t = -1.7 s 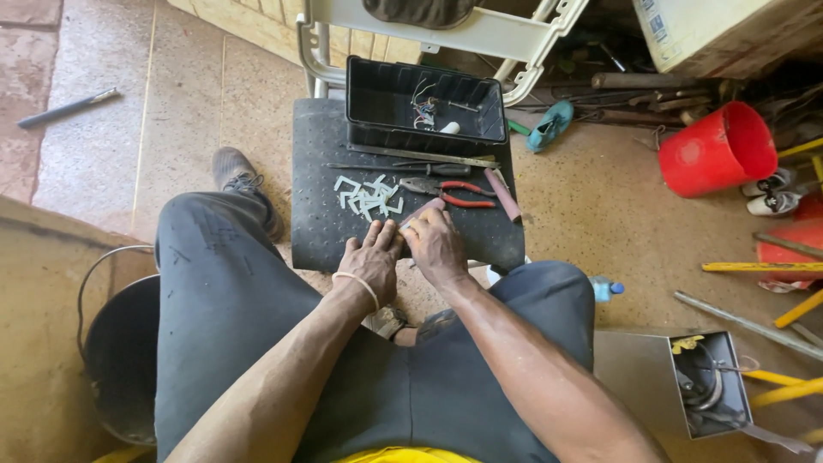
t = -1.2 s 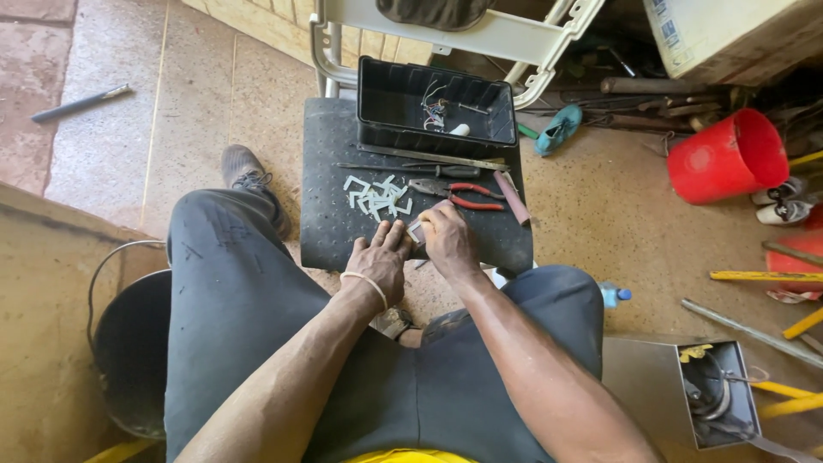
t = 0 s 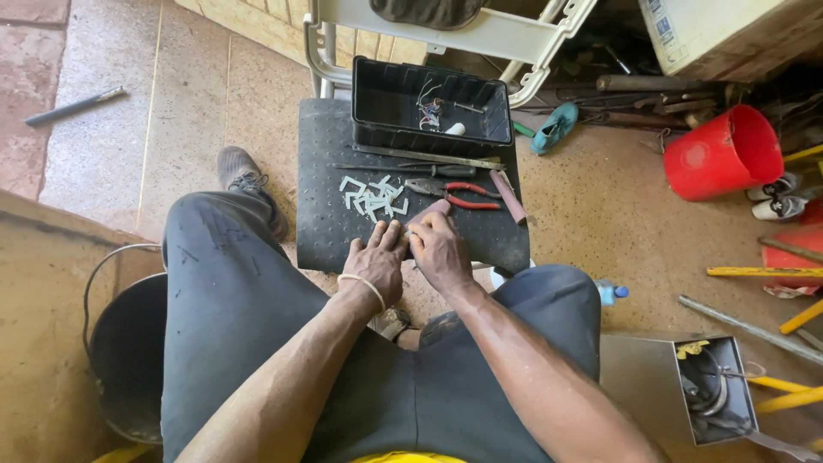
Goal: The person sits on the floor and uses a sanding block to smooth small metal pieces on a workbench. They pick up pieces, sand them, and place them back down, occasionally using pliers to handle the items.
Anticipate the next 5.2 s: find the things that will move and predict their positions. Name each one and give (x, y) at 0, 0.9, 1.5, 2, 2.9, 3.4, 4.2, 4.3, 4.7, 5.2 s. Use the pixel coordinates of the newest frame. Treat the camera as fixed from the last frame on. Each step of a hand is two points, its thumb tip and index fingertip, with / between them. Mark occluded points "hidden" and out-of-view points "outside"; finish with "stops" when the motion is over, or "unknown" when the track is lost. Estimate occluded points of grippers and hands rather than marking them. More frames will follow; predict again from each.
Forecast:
pink sanding block: (431, 213) (430, 214) (419, 225) (420, 226) (417, 224) (420, 224) (426, 215) (421, 222) (422, 220) (431, 213)
right hand: (412, 236)/(411, 232) (416, 239)/(412, 236) (424, 229)/(422, 226) (422, 228)/(424, 230) (425, 230)/(424, 227) (430, 228)/(428, 225) (431, 236)/(421, 234) (440, 225)/(432, 225) (423, 227)/(426, 224) (417, 238)/(416, 236)

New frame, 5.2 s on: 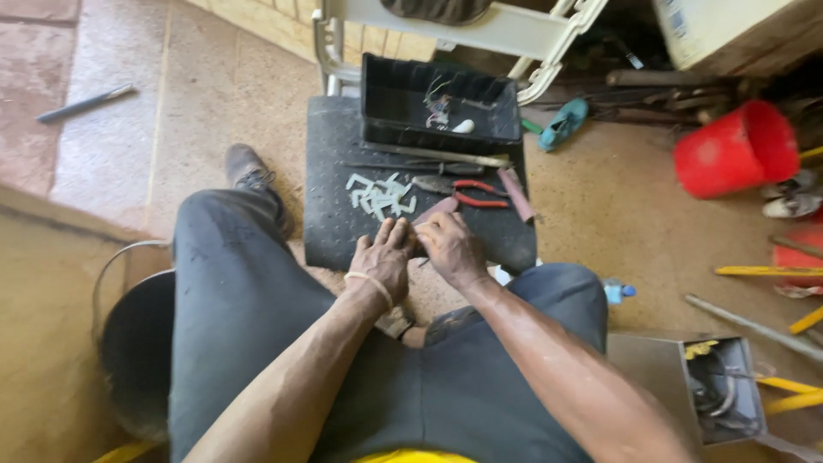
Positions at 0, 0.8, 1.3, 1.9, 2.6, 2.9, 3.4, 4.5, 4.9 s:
pink sanding block: (436, 212) (422, 223) stops
right hand: (422, 237)/(421, 235) (438, 216)/(432, 201) (431, 222)/(426, 218) (436, 220)/(435, 216) (440, 215)/(440, 220) (437, 214)/(437, 219) (431, 216)/(433, 216) (448, 214)/(456, 215) (429, 228)/(437, 212)

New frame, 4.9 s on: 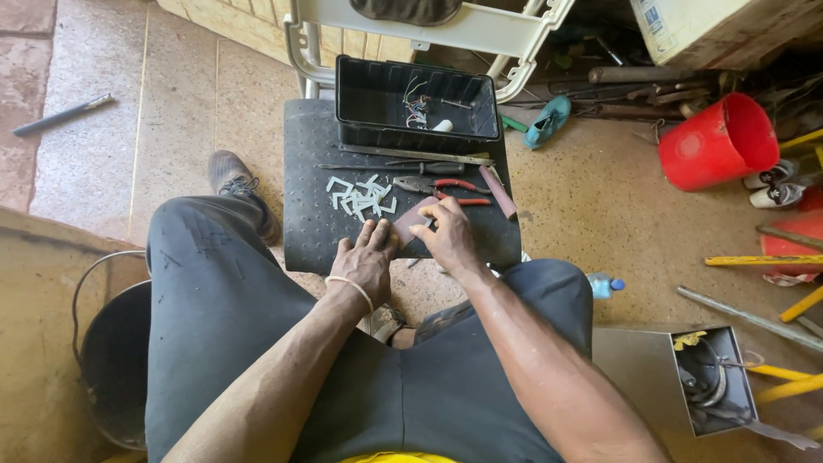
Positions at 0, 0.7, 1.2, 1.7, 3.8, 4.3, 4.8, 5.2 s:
pink sanding block: (410, 221) (413, 216) (415, 214) (423, 208) (418, 217) stops
small U-shaped metal piece: (428, 223) (407, 242) hidden hidden (414, 221) stops
black smartphone: hidden hidden hidden hidden (496, 264) (522, 244) (564, 97) (473, 53)
right hand: (413, 229)/(420, 213) (409, 227)/(414, 224) (411, 237)/(413, 231) (399, 232)/(401, 221) (504, 273)/(512, 254) (514, 245)/(533, 242) (547, 97)/(565, 90) (448, 53)/(492, 51)

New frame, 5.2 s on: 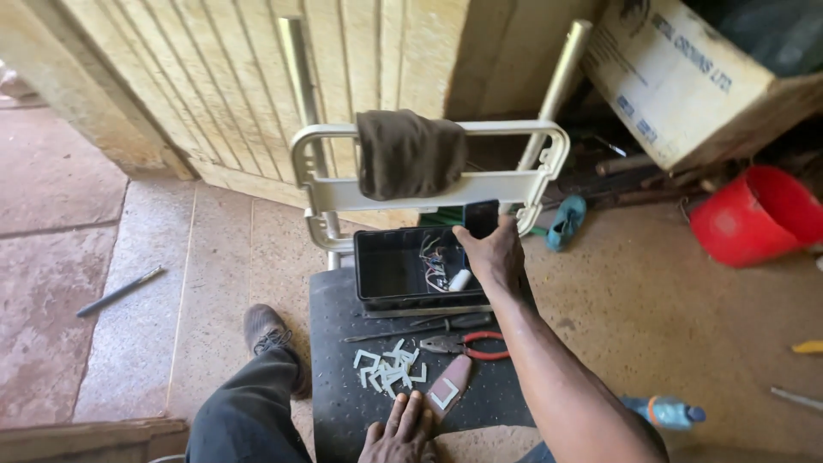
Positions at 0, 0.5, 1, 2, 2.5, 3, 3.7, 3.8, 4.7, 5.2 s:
pink sanding block: (447, 387) (447, 387) (447, 387) (440, 395) (438, 395) (441, 386) (441, 387) (457, 368) stops
small U-shaped metal piece: (442, 392) (442, 392) (442, 392) hidden hidden hidden hidden (445, 373) (446, 368) (452, 367)
black smartphone: (481, 221) (482, 228) (475, 246) stops
left hand: (438, 451)/(429, 412) (437, 448)/(429, 409) (418, 454)/(428, 403) (410, 458)/(432, 402) (409, 457)/(430, 400) (421, 460)/(431, 403) (420, 455)/(433, 405) stops
right hand: (458, 227)/(499, 216) (459, 225)/(500, 217) (482, 325)/(475, 327) (458, 374)/(445, 373) (458, 375)/(445, 380) (451, 380)/(442, 379) (454, 370)/(449, 371) (442, 390)/(436, 395) (441, 387)/(435, 391) (440, 384)/(432, 384)

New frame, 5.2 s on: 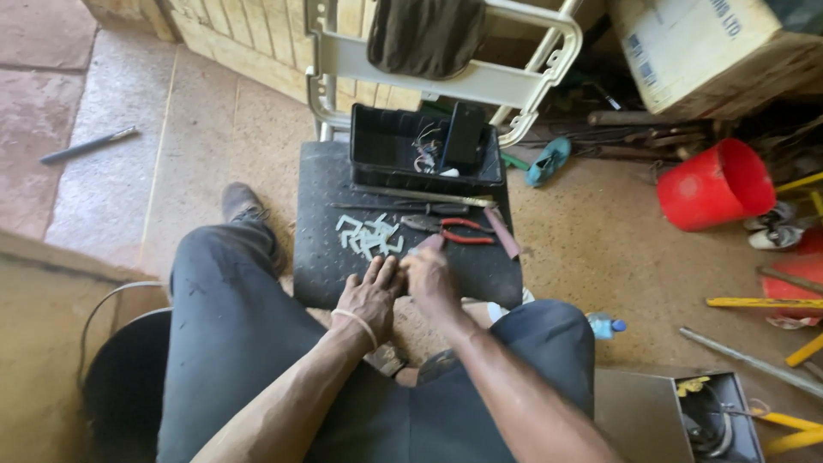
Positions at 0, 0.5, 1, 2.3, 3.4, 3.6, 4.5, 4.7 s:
pink sanding block: (428, 246) (413, 261) (415, 260) (429, 252) (407, 261) (408, 261) (419, 255) (422, 251)
small U-shaped metal piece: (422, 251) (427, 250) (433, 249) (441, 257) (415, 269) (422, 268) (411, 283) (413, 277)
left hand: (385, 310)/(404, 277) (382, 314)/(401, 279) (382, 322)/(399, 278) (428, 280)/(413, 270) (394, 269)/(403, 247) (391, 265)/(412, 245) (387, 250)/(427, 246) (393, 252)/(430, 247)
right hand: (409, 266)/(401, 266) (426, 257)/(421, 254) (423, 264)/(432, 239) (433, 266)/(446, 257) (419, 260)/(428, 266) (429, 258)/(441, 261) (415, 264)/(418, 269) (423, 259)/(423, 264)

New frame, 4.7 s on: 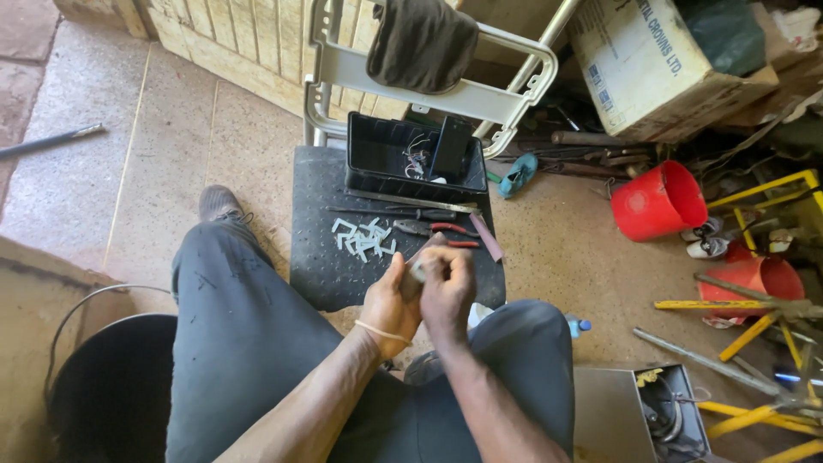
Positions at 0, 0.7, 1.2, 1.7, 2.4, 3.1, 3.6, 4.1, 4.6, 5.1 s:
pink sanding block: (428, 247) (426, 255) (425, 258) (424, 251) (424, 254) (427, 267) (426, 269) (423, 269) (421, 273) (431, 265)
small U-shaped metal piece: (418, 271) (433, 260) (438, 253) (423, 265) (428, 259) (442, 256) (443, 255) (444, 251) (443, 253) (423, 273)
left hand: (402, 247)/(434, 244) (427, 263)/(436, 247) (419, 260)/(435, 240) (409, 261)/(422, 242) (413, 271)/(422, 258) (419, 271)/(432, 254) (421, 269)/(433, 253) (412, 262)/(425, 256) (410, 263)/(436, 254) (412, 261)/(439, 260)
right hand: (428, 255)/(428, 259) (439, 267)/(442, 255) (437, 261)/(442, 262) (420, 280)/(413, 279) (424, 271)/(423, 274) (439, 269)/(437, 273) (440, 268)/(438, 273) (442, 265)/(441, 266) (434, 264)/(439, 268) (418, 286)/(424, 290)

